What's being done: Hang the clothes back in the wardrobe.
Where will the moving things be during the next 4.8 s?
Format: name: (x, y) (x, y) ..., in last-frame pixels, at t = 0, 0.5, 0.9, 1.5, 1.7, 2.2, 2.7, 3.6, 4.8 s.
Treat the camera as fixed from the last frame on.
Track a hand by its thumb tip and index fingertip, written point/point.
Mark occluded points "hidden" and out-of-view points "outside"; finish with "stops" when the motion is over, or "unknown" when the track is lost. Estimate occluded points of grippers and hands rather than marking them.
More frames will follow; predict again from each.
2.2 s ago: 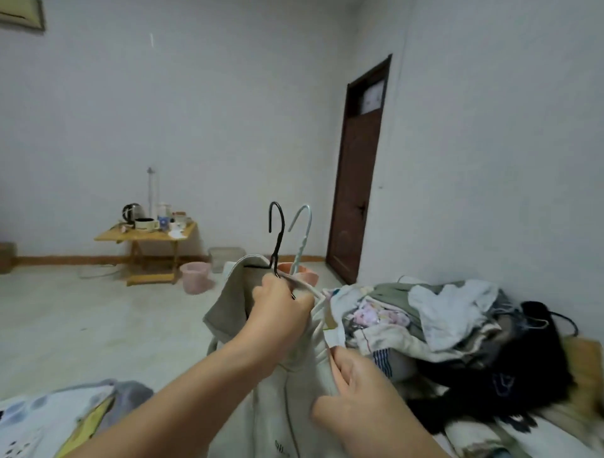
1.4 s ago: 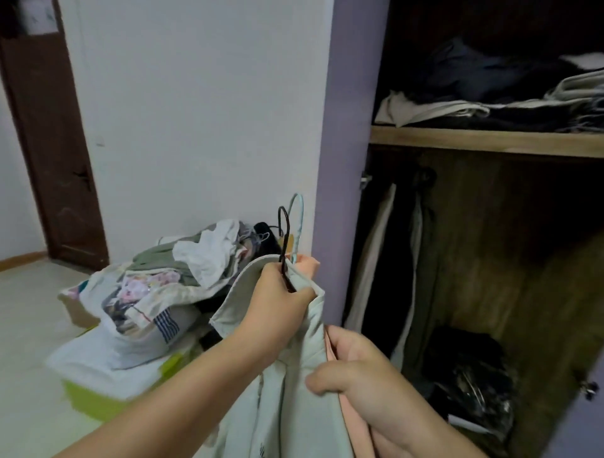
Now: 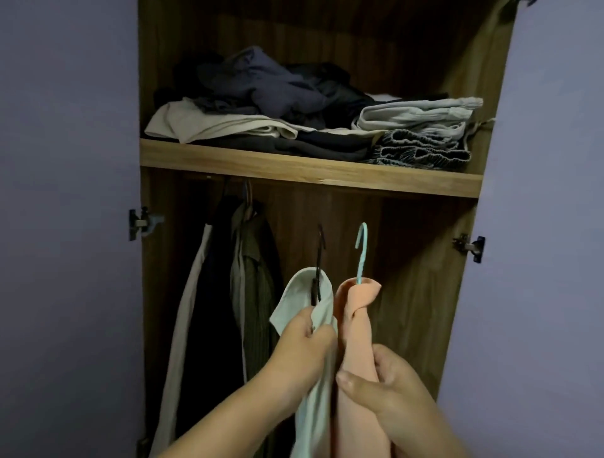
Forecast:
pale grey-green collared shirt on black hanger: (313, 401) (293, 318) (308, 274) (290, 269) (284, 272) (287, 284) (280, 278) (280, 278) hidden
peach shirt on light blue hanger: (359, 368) (340, 319) (332, 273) (311, 265) (305, 265) (308, 280) (301, 296) (293, 335) hidden
left hand: (332, 326)/(346, 323) (300, 260)/(306, 260) (299, 227)/(303, 227) (286, 211)/(278, 208) (282, 220)/(277, 222) (285, 249)/(281, 234) (283, 285)/(277, 273) outside/(47, 448) unknown
right hand: (323, 386)/(335, 354) (336, 307)/(341, 285) (326, 262)/(325, 248) (303, 235)/(302, 225) (296, 236)/(291, 232) (296, 237)/(293, 240) (292, 278)/(294, 271) (133, 453)/(126, 442) unknown

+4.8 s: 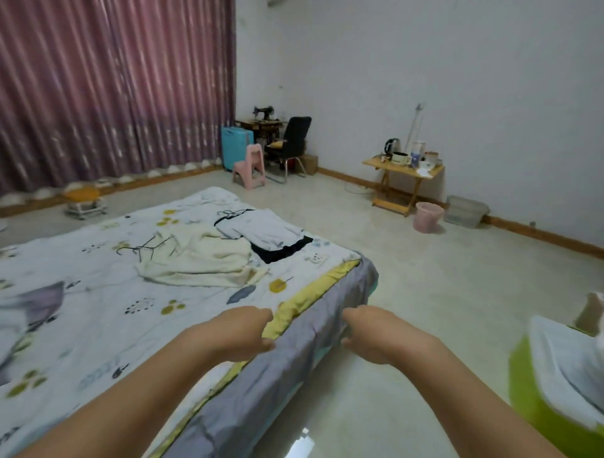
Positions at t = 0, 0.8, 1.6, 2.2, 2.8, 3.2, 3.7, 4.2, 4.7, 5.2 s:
pair of cream knit tops on black hangers: (200, 257) (200, 257) (200, 257) (200, 257) (200, 257) (200, 257) (204, 254) (192, 230) (184, 200) (163, 168)
left hand: (278, 336)/(273, 313) (160, 282)/(147, 275) (102, 257)/(96, 254) (155, 233)/(150, 234) (161, 257)/(155, 259) (153, 268)/(141, 272) (158, 258)/(154, 261) (162, 216)/(158, 218) (152, 166)/(141, 165) (121, 110)/(100, 119)
right hand: (343, 331)/(342, 316) (219, 259)/(213, 256) (173, 239)/(171, 239) (203, 225)/(202, 225) (190, 244)/(190, 241) (182, 263)/(181, 258) (182, 265)/(182, 260) (198, 228)/(192, 226) (205, 159)/(209, 147) (193, 125)/(193, 119)

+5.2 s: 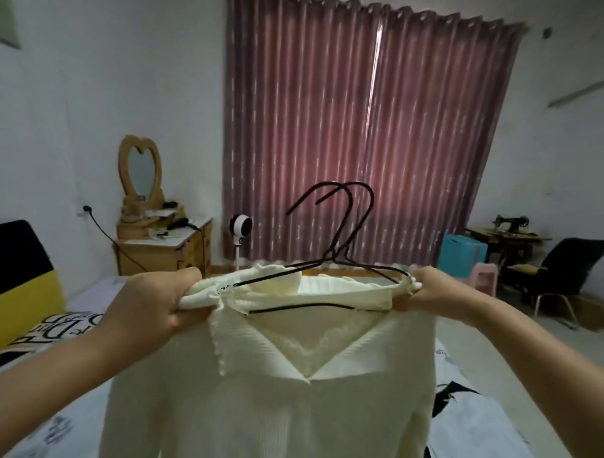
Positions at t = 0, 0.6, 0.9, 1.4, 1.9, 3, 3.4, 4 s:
pair of cream knit tops on black hangers: (293, 392) outside outside hidden hidden hidden hidden hidden
left hand: (226, 303)/(195, 307) (197, 318)/(230, 255) (427, 321)/(469, 320) unknown
right hand: (385, 306)/(388, 295) (411, 396)/(426, 452) unknown

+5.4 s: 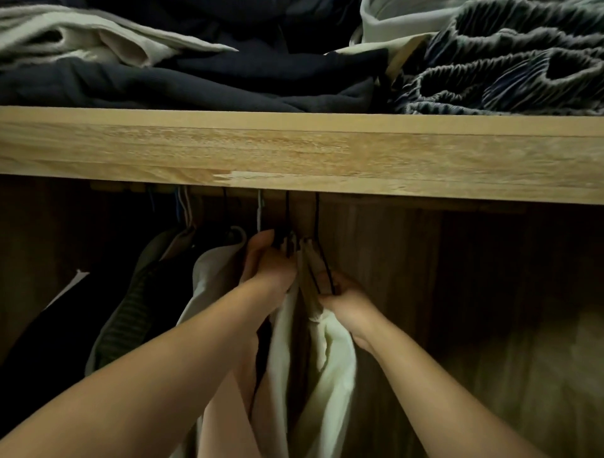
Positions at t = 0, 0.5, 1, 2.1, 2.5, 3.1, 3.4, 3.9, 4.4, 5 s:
pair of cream knit tops on black hangers: (310, 378) (308, 419) outside hidden hidden hidden hidden hidden hidden hidden
right hand: (314, 300)/(307, 280) (316, 290)/(304, 295) (292, 410)/(303, 388) unknown

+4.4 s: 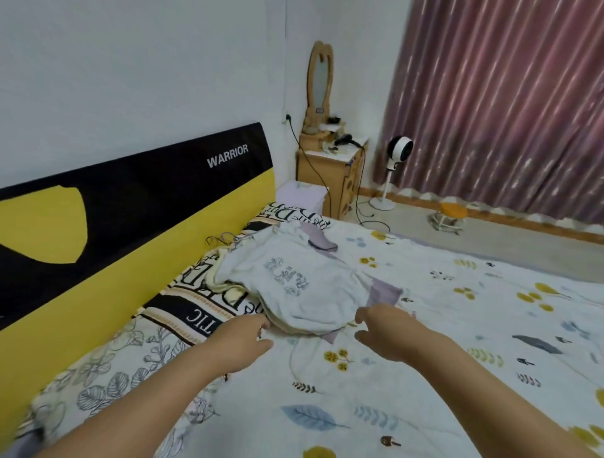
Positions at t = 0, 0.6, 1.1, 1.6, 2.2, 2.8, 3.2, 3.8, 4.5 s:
bunch of white, purple and cream shirts on hangers: (294, 279) (294, 279) (294, 279) (289, 279) (290, 272) (307, 247) (357, 245) (401, 306) outside
left hand: (274, 336)/(271, 321) (214, 268)/(215, 267) (215, 266)/(211, 263) (235, 262)/(225, 267) (253, 251)/(255, 251) (297, 204)/(292, 208) (296, 171)/(289, 169) (385, 118)/(399, 82) unknown
right hand: (357, 326)/(359, 318) (248, 269)/(253, 266) (228, 269)/(234, 260) (228, 281)/(232, 273) (251, 273)/(249, 266) (339, 184)/(361, 167) (406, 150)/(406, 153) (437, 157)/(443, 171) unknown

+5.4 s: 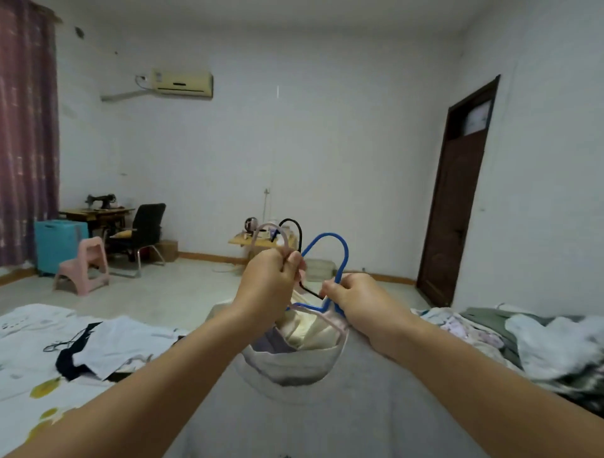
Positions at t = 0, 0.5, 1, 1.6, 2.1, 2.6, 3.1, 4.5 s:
bunch of white, purple and cream shirts on hangers: (302, 406) (349, 348) (434, 408) hidden hidden hidden hidden hidden
left hand: (294, 248)/(305, 266) (390, 245)/(392, 254) (489, 264)/(498, 275) unknown
right hand: (323, 277)/(316, 289) (368, 285)/(369, 288) (533, 351)/(513, 343) unknown

